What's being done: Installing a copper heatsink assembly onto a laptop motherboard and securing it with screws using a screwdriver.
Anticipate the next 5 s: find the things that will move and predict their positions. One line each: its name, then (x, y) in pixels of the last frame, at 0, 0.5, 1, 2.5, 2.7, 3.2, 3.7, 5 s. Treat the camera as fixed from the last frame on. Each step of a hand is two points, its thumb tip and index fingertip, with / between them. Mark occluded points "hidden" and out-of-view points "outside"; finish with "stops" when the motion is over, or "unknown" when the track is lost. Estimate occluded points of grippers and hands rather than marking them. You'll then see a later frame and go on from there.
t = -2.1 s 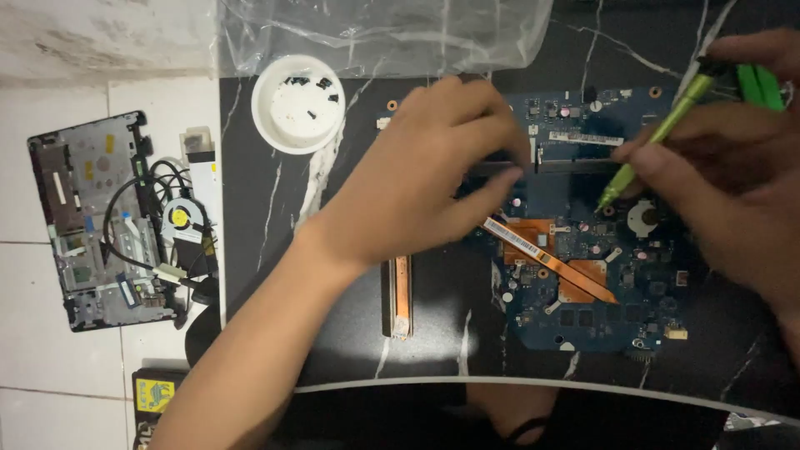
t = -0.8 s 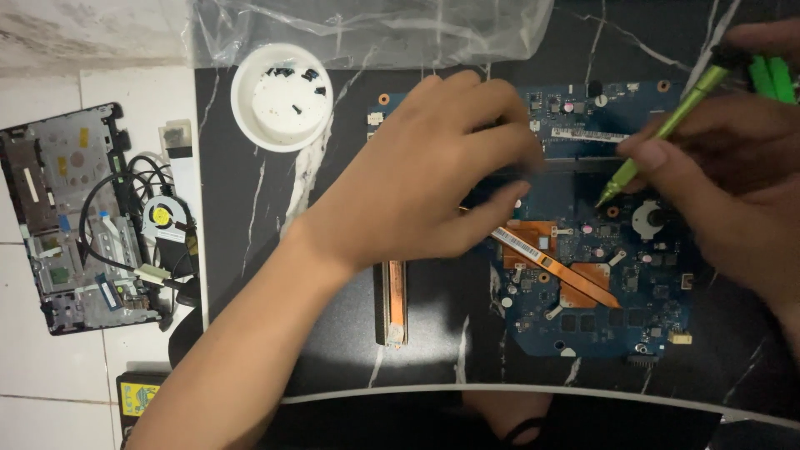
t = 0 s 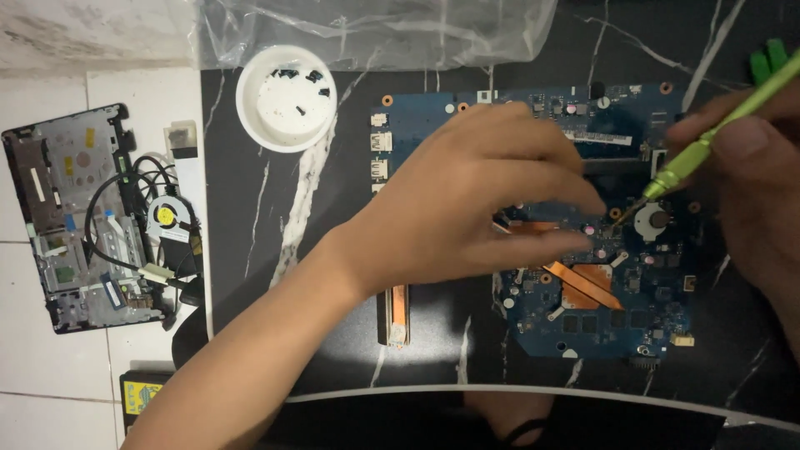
green precision screwdriver: (718, 135) (711, 143) (726, 157) (704, 139) (697, 140) (671, 167) (669, 170) (665, 194)
tiny black screw: (611, 226) (606, 221) (604, 213) (584, 206) (582, 217) hidden hidden (571, 228)
left hand: (592, 247)/(596, 214) (598, 229)/(595, 221) (600, 225)/(599, 213) (560, 218)/(575, 218) (548, 219)/(569, 228) (528, 202)/(563, 240) (541, 198)/(565, 232) (456, 168)/(478, 169)
right hand: (724, 127)/(696, 125) (732, 123)/(698, 128) (765, 141)/(722, 129) (645, 179)/(638, 144) (641, 194)/(638, 148) (629, 220)/(610, 179) (630, 212)/(617, 175) (624, 231)/(605, 182)

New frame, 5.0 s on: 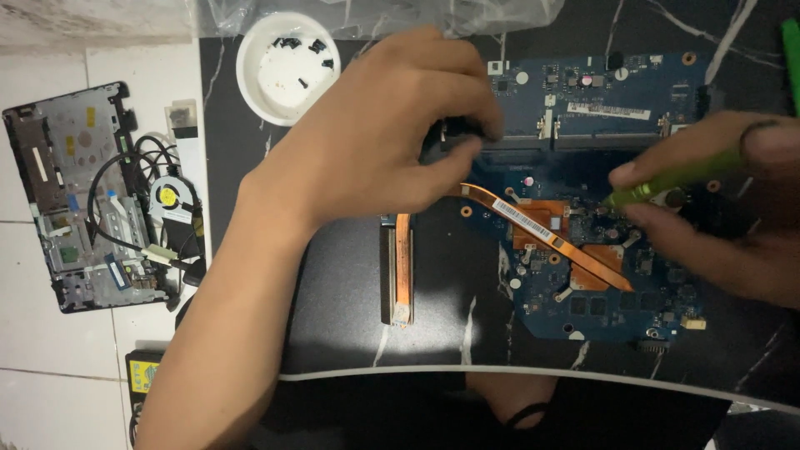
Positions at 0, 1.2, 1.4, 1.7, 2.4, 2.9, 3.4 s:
green precision screwdriver: (685, 175) (667, 227) (671, 222) (674, 218) (673, 218) (682, 203) (686, 205)
left hand: (468, 143)/(490, 145) (492, 165)/(488, 144) (495, 205)/(497, 153) (482, 201)/(480, 186) stops
right hand: (638, 214)/(622, 163) (655, 258)/(616, 206) (650, 259)/(619, 204) (660, 238)/(608, 194) (641, 249)/(621, 185) (645, 232)/(625, 178) (656, 231)/(643, 181)

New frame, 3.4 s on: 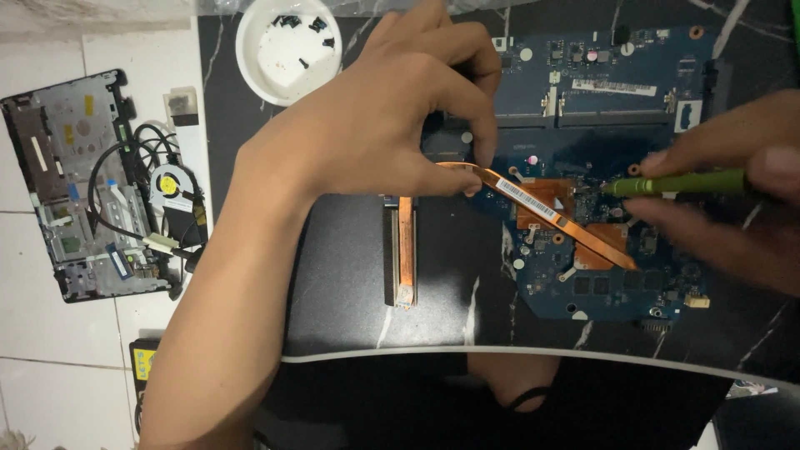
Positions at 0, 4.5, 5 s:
green precision screwdriver: (690, 184) outside outside
tiny black screw: (585, 189) (555, 186) (555, 186)
right hand: (660, 211)/(647, 160) outside outside

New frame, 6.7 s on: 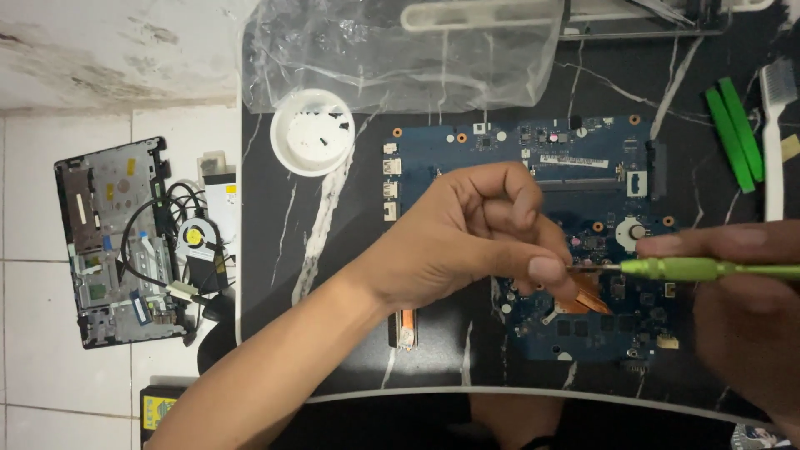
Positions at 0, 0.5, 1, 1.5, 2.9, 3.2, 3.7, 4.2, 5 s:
green precision screwdriver: (708, 269) (699, 249) (686, 233) (663, 247) (589, 291) (589, 295) (592, 297) (601, 296) (573, 307)
tiny black screw: (574, 266) (572, 245) (567, 239) (543, 252) hidden hidden hidden hidden hidden
left hand: (548, 268)/(519, 230) (542, 247)/(507, 220) (546, 250)/(529, 224) (524, 262)/(517, 246) (472, 281)/(516, 261) (453, 276)/(514, 254) (453, 275)/(497, 242) (445, 238)/(437, 222) (437, 221)/(429, 221)
right hand: (742, 245)/(660, 235) (698, 246)/(672, 223) (681, 235)/(665, 199) (631, 259)/(612, 215) (617, 284)/(546, 268) (607, 286)/(542, 267) (601, 286)/(541, 265) (613, 292)/(555, 268) (571, 331)/(539, 280)

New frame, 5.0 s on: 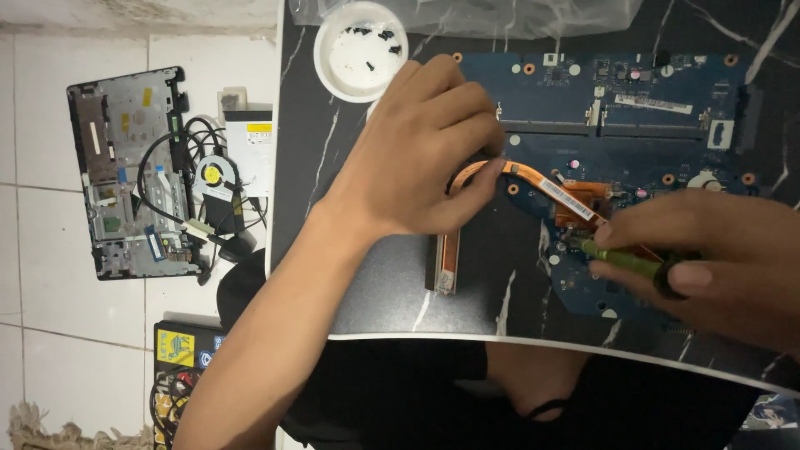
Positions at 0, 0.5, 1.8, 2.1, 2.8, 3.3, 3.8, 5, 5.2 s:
green precision screwdriver: (631, 262) (632, 259) (619, 260) (613, 257) (605, 249) (606, 255) (603, 256) (591, 258) (587, 255)
left hand: (497, 155)/(487, 155) (491, 151)/(483, 157) (498, 164)/(496, 152) (507, 177)/(519, 151) (499, 173)/(512, 157) stops
right hand: (622, 289)/(597, 232) (626, 284)/(610, 235) (601, 286)/(614, 264) (595, 277)/(604, 245) (591, 265)/(600, 250) (596, 272)/(607, 261) (598, 275)/(624, 276) (602, 280)/(585, 253) (598, 277)/(569, 249)

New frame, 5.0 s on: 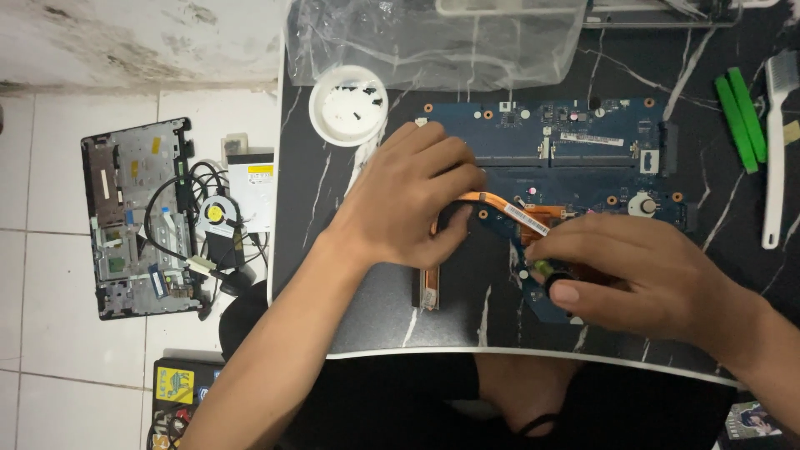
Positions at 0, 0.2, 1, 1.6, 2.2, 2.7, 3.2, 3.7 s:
green precision screwdriver: (545, 271) (547, 270) (703, 139) (635, 179) (631, 186) (630, 191) (634, 185) (627, 203)
right hand: (556, 290)/(540, 268) (556, 289)/(533, 266) (646, 179)/(646, 153) (626, 220)/(669, 132) (626, 232)/(657, 160) (619, 225)/(662, 145) (622, 225)/(657, 150) (624, 246)/(636, 180)

